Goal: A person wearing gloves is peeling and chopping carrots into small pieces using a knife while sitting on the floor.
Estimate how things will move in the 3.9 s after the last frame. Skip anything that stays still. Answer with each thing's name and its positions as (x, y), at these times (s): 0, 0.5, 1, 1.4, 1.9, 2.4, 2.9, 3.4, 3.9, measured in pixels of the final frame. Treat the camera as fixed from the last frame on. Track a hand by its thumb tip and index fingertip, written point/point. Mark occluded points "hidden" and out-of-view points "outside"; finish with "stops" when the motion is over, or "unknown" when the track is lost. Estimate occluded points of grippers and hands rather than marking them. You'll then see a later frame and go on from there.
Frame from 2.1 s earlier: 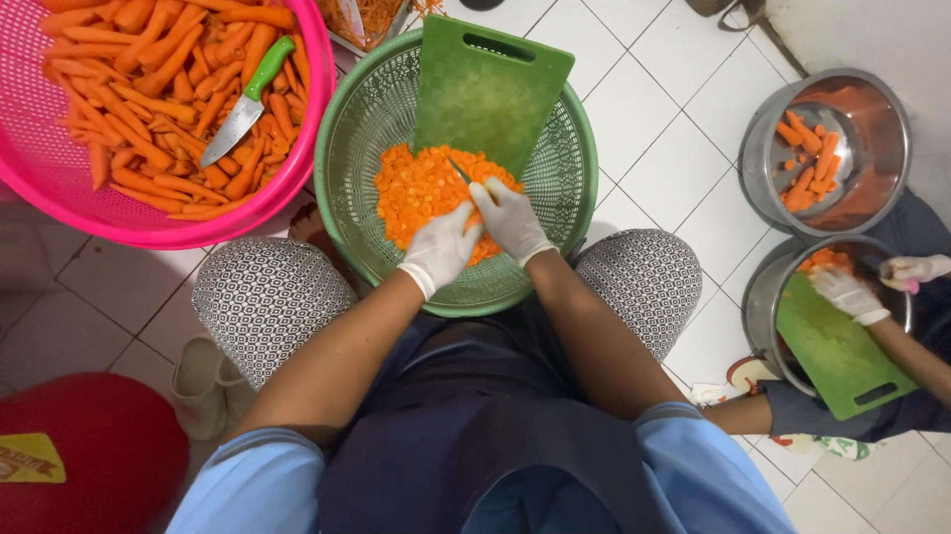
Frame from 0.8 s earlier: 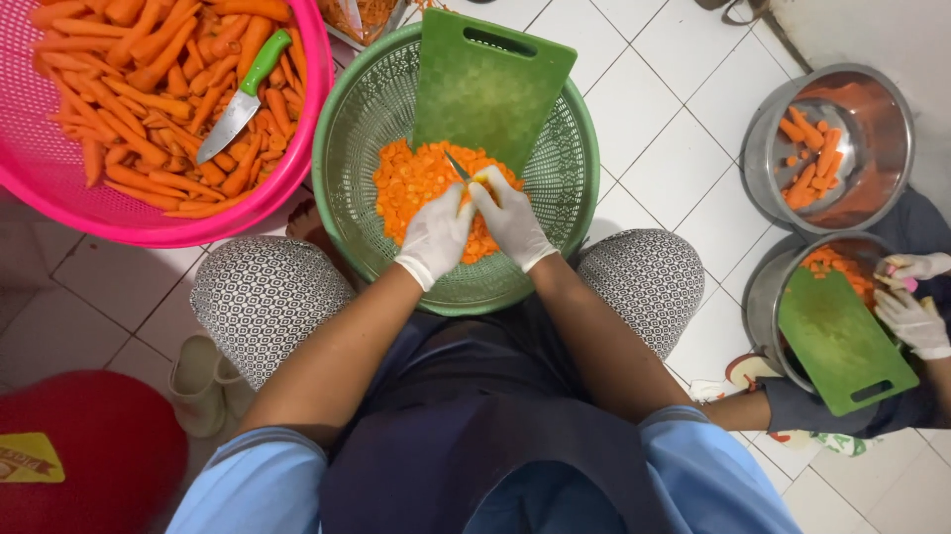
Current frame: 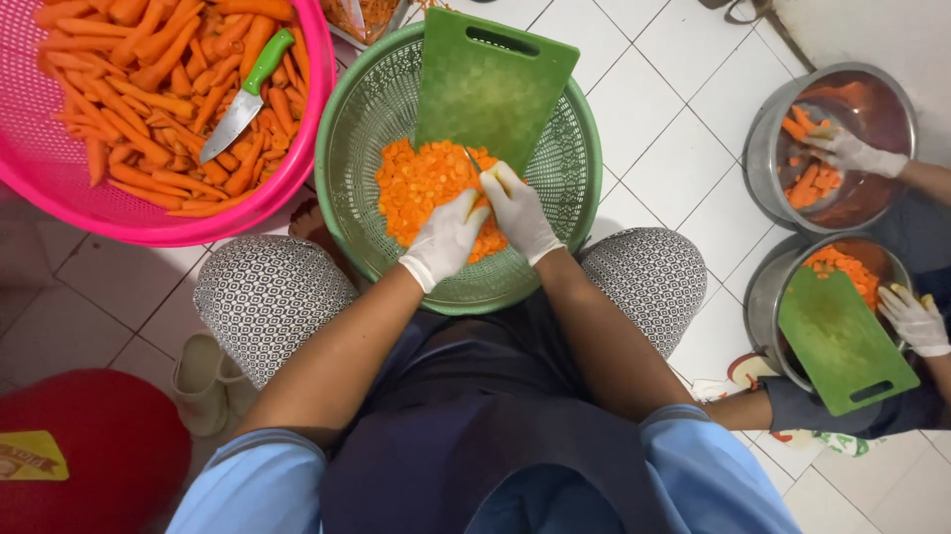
small paring knife: (478, 169) (463, 179) (461, 177) (471, 172) (463, 178) (453, 181) (461, 178) (461, 180) (453, 182)
short carrot piece: (478, 202) (459, 190) (461, 191) (472, 202) (464, 195) (457, 192) (463, 196) (463, 199) (456, 193)
left hand: (487, 211)/(482, 204) (465, 196)/(465, 187) (469, 197)/(465, 199) (480, 211)/(477, 205) (475, 202)/(474, 200) (463, 199)/(462, 199) (472, 199)/(470, 201) (473, 207)/(471, 199) (464, 203)/(462, 204)
right hand: (481, 181)/(481, 184) (469, 194)/(468, 170) (468, 192)/(471, 181) (473, 186)/(475, 188) (469, 193)/(472, 188) (464, 197)/(466, 179) (467, 194)/(470, 191) (467, 193)/(472, 190) (462, 198)/(464, 189)

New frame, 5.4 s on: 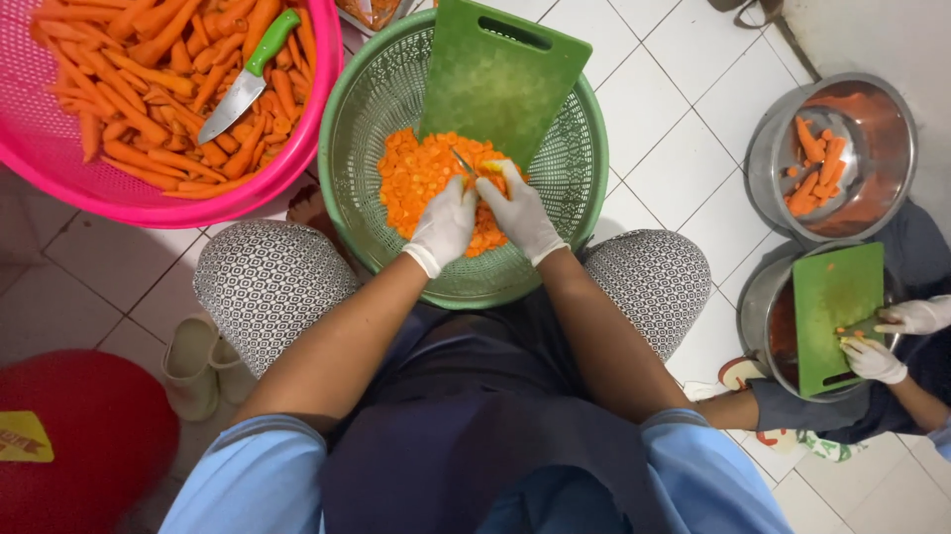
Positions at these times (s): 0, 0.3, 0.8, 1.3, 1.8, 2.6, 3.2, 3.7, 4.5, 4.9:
short carrot piece: (468, 184) (460, 182) (478, 195) (475, 196) (467, 202) (459, 179) (476, 192) (462, 189) (457, 189) (482, 201)
left hand: (474, 192)/(471, 197) (468, 187)/(468, 189) (485, 205)/(481, 198) (485, 201)/(483, 200) (477, 210)/(473, 212) (465, 187)/(469, 181) (481, 203)/(481, 195) (465, 197)/(472, 188) (462, 195)/(469, 194) (483, 213)/(485, 204)
right hand: (475, 183)/(482, 170) (470, 191)/(467, 162) (481, 176)/(482, 184) (474, 186)/(482, 189) (492, 176)/(508, 162) (475, 194)/(474, 153) (477, 187)/(484, 185) (471, 195)/(471, 168) (468, 199)/(469, 168) (484, 187)/(487, 178)

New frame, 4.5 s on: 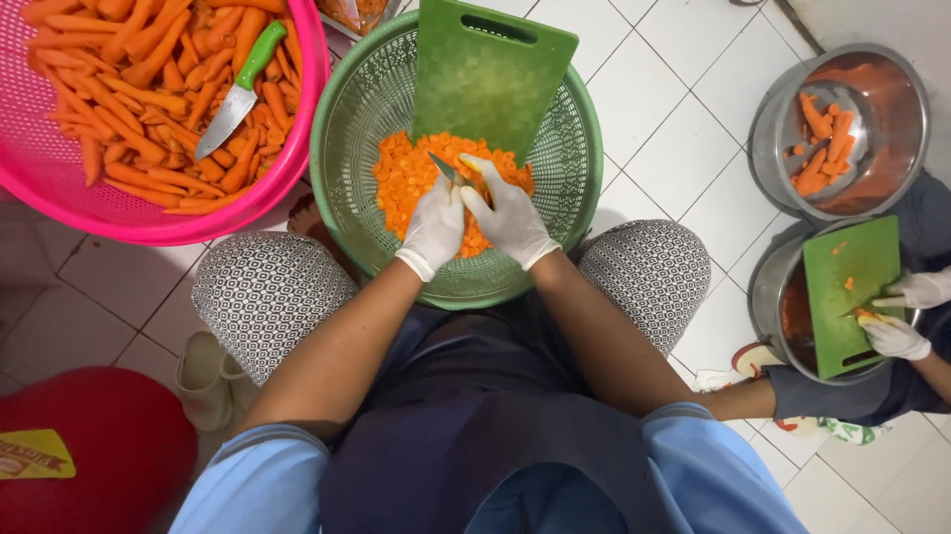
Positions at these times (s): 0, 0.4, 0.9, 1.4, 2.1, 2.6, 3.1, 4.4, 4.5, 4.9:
small paring knife: (455, 175) (476, 166) (455, 177) (459, 173) (469, 170) (458, 182) (457, 178) (454, 181) (453, 179) (466, 171)
short carrot piece: (452, 185) (477, 197) (457, 192) (461, 186) (470, 196) (455, 192) (456, 190) (452, 190) (452, 189) (467, 194)
left hand: (457, 192)/(465, 191) (479, 209)/(480, 200) (462, 198)/(468, 188) (467, 196)/(469, 194) (476, 203)/(477, 200) (464, 194)/(463, 187) (464, 197)/(461, 184) (463, 196)/(459, 191) (461, 196)/(459, 191) (475, 206)/(468, 191)
right hand: (463, 195)/(462, 164) (479, 183)/(482, 174) (461, 195)/(467, 166) (461, 189)/(470, 170) (469, 186)/(477, 183) (466, 199)/(470, 160) (461, 197)/(469, 171) (458, 199)/(464, 164) (458, 198)/(463, 167) (467, 187)/(474, 185)

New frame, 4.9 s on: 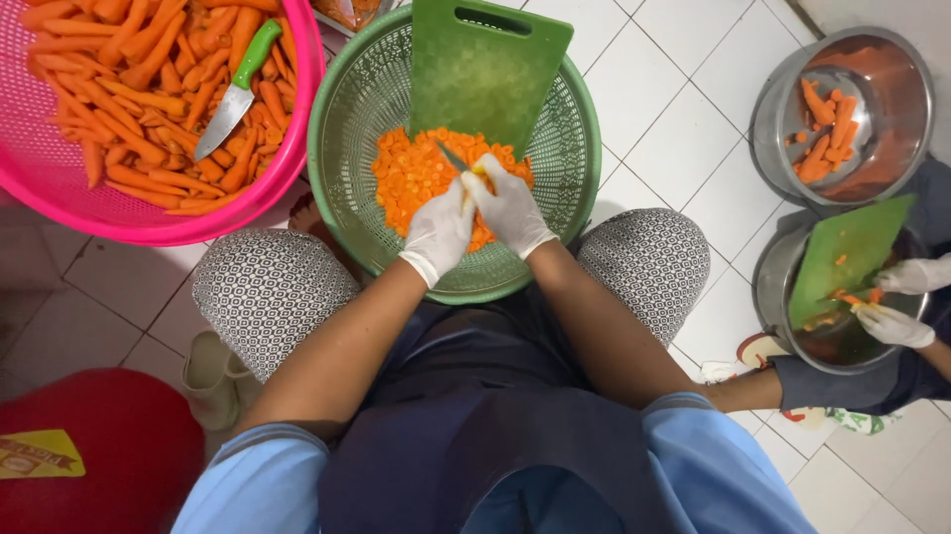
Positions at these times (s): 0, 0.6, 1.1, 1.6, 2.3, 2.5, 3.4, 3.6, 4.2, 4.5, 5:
small paring knife: (462, 166) (459, 170) (451, 173) (453, 172) (472, 185) (460, 190) (455, 205) (448, 208) (439, 194) (467, 157) (440, 135)
peeled carrot: hidden hidden hidden hidden hidden hidden hidden (183, 91) (118, 75) (319, 100) (433, 143)
left hand: (472, 202)/(465, 187) (469, 201)/(468, 190) (464, 198)/(462, 199) (460, 190)/(458, 186) (399, 183)/(391, 175) (191, 152)/(186, 159) (197, 100)/(193, 94) (197, 102)/(200, 103) (126, 85)/(139, 81) (331, 140)/(337, 94) (452, 145)/(433, 146)
right hand: (463, 182)/(470, 181) (457, 187)/(467, 178) (452, 190)/(463, 177) (456, 188)/(462, 175) (474, 184)/(485, 181) (466, 200)/(473, 192) (463, 208)/(473, 218) (455, 212)/(460, 210) (436, 213)/(448, 204) (470, 168)/(452, 153) (459, 161)/(446, 89)

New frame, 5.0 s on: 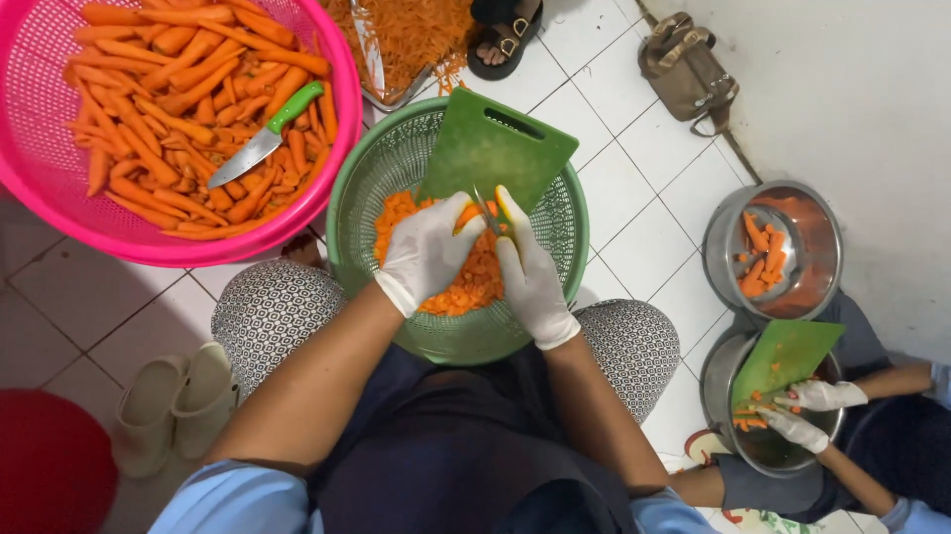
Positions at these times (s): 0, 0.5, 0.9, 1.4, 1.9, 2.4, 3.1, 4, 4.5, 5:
small paring knife: (489, 215) (494, 217) (486, 231) (397, 195) (505, 213) (484, 232) (489, 222) (480, 226) stops
peeled carrot: (470, 217) (477, 229) (477, 258) (470, 283) (470, 240) (474, 234) (486, 246) (477, 240) (479, 241) (473, 235)
left hand: (487, 221)/(469, 219) (493, 237)/(465, 243) (488, 269)/(470, 282) (479, 282)/(459, 283) (483, 240)/(473, 248) (488, 241)/(467, 242) (503, 256)/(491, 252) (482, 248)/(472, 250) (486, 251)/(477, 253) (479, 241)/(470, 249)
right hand: (502, 238)/(499, 180) (500, 238)/(483, 216) (493, 247)/(481, 252) (426, 206)/(387, 161) (515, 225)/(489, 213) (499, 246)/(484, 207) (501, 239)/(488, 236) (489, 240)/(482, 236) (490, 237)/(483, 236) (485, 240)/(479, 224)

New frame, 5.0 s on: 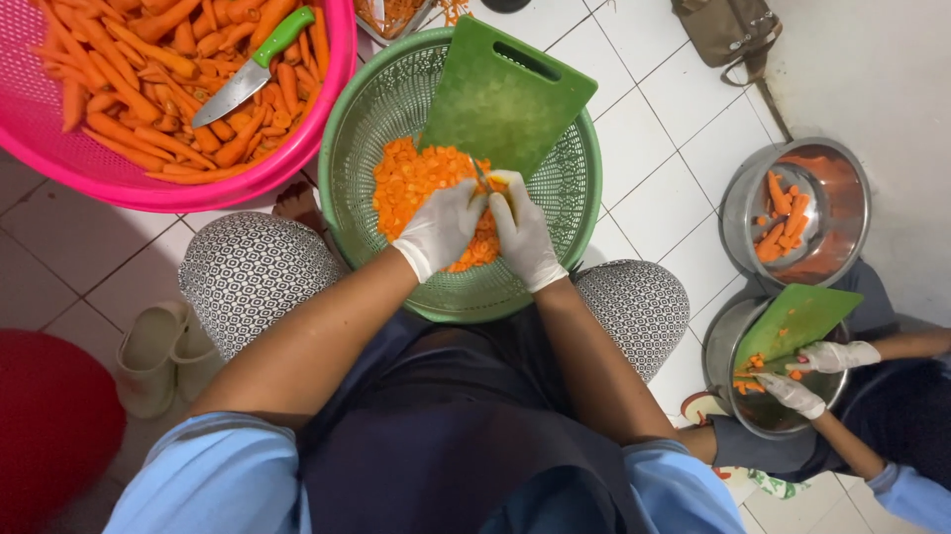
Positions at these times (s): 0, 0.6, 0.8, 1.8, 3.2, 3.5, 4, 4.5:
left hand: (487, 198)/(477, 207) (486, 202)/(480, 215) (491, 205)/(487, 216) (492, 208)/(484, 208) (494, 212)/(491, 208) (476, 195)/(473, 202) (498, 215)/(491, 217) (478, 190)/(476, 197)

